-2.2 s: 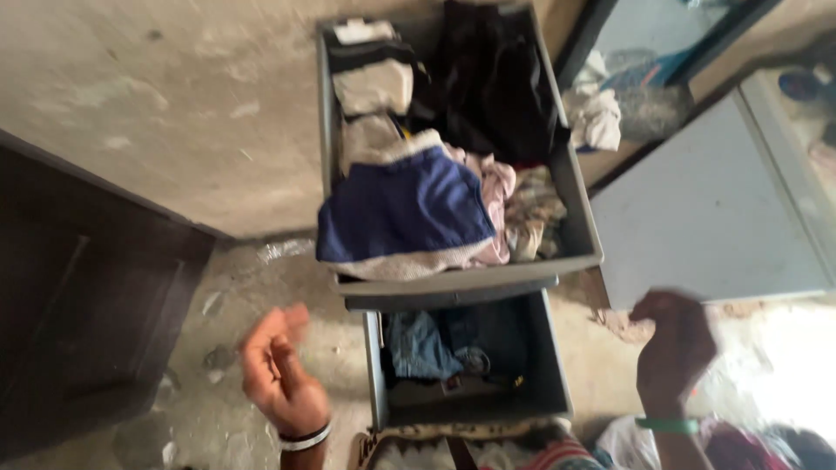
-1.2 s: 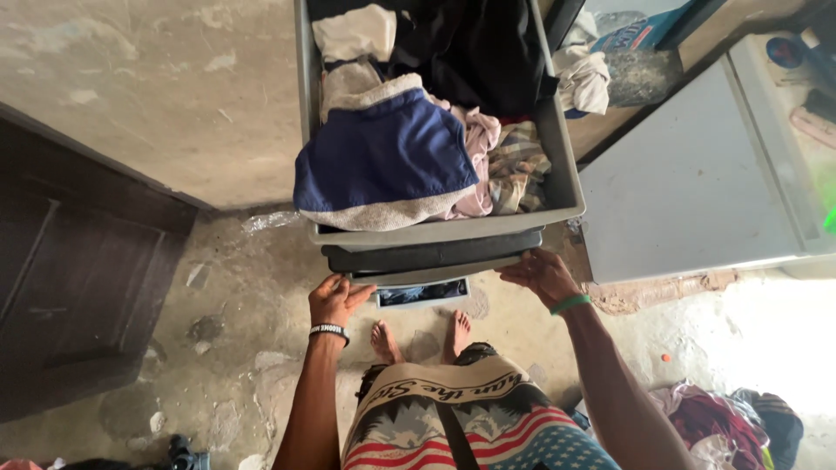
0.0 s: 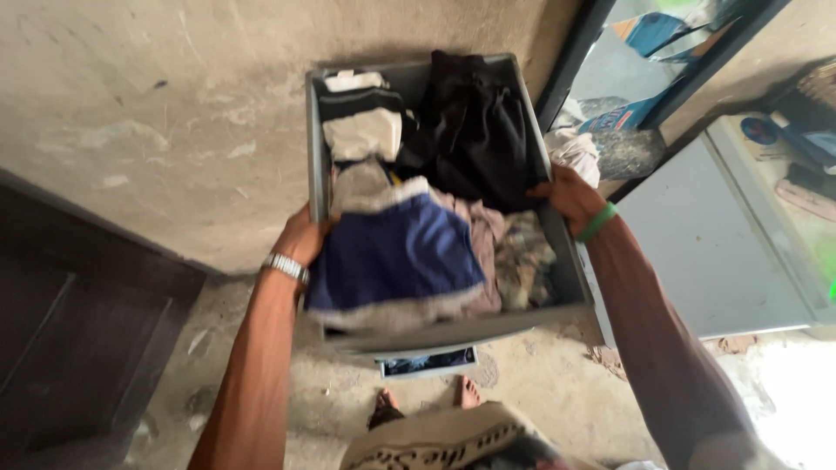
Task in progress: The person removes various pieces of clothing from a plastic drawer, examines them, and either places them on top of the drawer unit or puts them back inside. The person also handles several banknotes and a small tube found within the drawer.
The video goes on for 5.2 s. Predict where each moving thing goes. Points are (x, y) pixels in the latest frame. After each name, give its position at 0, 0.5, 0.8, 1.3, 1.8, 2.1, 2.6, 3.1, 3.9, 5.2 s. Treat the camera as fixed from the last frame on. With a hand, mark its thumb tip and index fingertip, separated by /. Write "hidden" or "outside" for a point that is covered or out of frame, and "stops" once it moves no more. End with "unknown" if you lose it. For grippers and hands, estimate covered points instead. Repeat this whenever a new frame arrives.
gray plastic drawer with folded clothes and navy vest: (438, 198) (469, 365) outside outside (453, 436) (448, 423) (455, 427) (456, 411) (452, 395) (441, 393)
left hand: (337, 218)/(333, 189) (344, 403)/(337, 365) outside outside (391, 463)/(388, 448) (391, 455)/(388, 444) (396, 456)/(393, 450) (394, 434)/(391, 425) (394, 411)/(387, 395) (377, 401)/(371, 385)
right hand: (545, 178)/(531, 168) (603, 359)/(593, 312) outside/(620, 442) outside (525, 447)/(530, 423) (519, 433)/(515, 411) (527, 432)/(531, 409) (526, 412)/(525, 388) (521, 381)/(518, 363) (512, 385)/(509, 377)

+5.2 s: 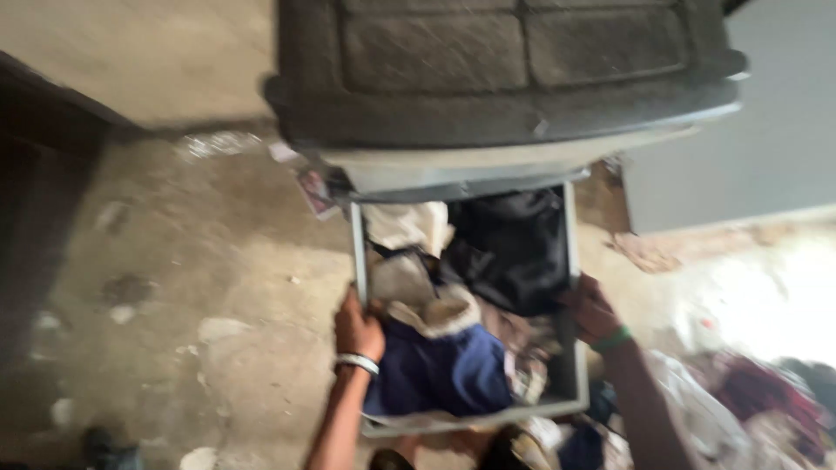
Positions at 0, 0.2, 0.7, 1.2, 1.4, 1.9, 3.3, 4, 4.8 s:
gray plastic drawer with folded clothes and navy vest: (468, 300) (477, 303) (476, 282) (480, 265) (480, 265) (480, 265) (473, 221) stops
left hand: (378, 308)/(369, 286) (386, 302)/(383, 282) (381, 254)/(381, 248) (475, 252)/(438, 218) (473, 238)/(436, 211) (475, 255)/(429, 220) (418, 221)/(386, 231) (410, 246)/(337, 203) (393, 214)/(331, 204)
right hand: (569, 294)/(567, 283) (572, 295)/(569, 283) (566, 235)/(562, 214) (501, 270)/(513, 225) (479, 249)/(494, 215) (528, 282)/(530, 248) (490, 261)/(500, 223) (555, 241)/(638, 189) (552, 194)/(592, 182)

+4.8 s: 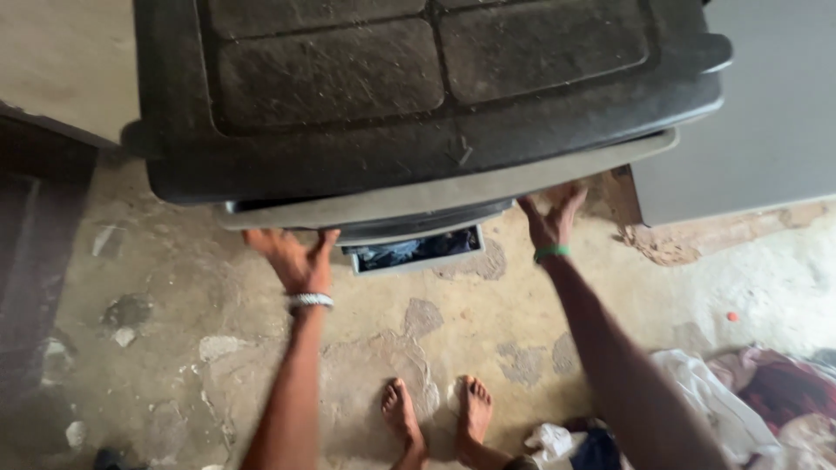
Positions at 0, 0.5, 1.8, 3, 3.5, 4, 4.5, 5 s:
gray plastic drawer with folded clothes and navy vest: (421, 230) (424, 249) hidden hidden hidden hidden hidden hidden
gray plastic drawer with colorful clothes: (418, 252) (418, 252) (422, 348) hidden hidden hidden hidden hidden
light gray shorts: hidden hidden (425, 267) (417, 402) outside (489, 272) (409, 254) (392, 250)
left hand: (335, 232)/(260, 225) (352, 248)/(341, 260) (363, 421)/(366, 417) outside/(368, 427) unknown
right hand: (523, 199)/(567, 184) (493, 227)/(496, 234) (511, 394)/(514, 390) outside unknown

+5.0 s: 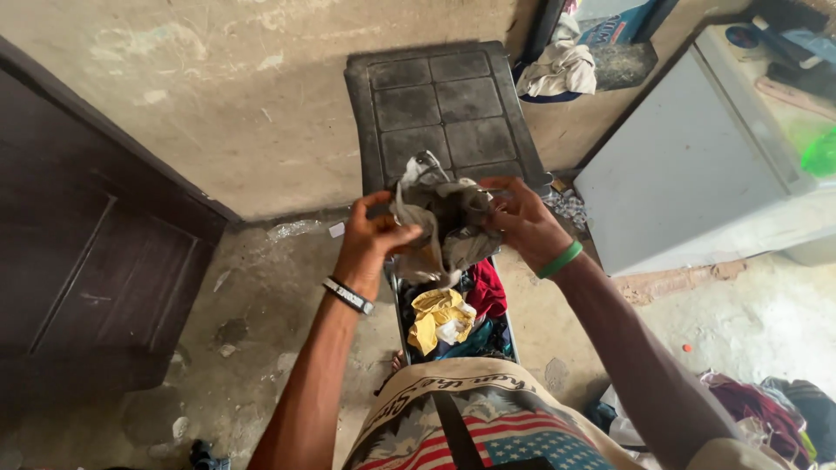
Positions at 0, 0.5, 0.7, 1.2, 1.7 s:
light gray shorts: (441, 222) (458, 226) (473, 209) (455, 217) (440, 227)
left hand: (413, 231)/(392, 199) (398, 221)/(400, 218) (412, 192)/(410, 193) (414, 210)/(420, 213) (433, 212)/(426, 224)
right hand: (486, 218)/(480, 189) (530, 209)/(523, 206) (570, 181)/(553, 156) (540, 215)/(527, 188) (499, 249)/(497, 216)

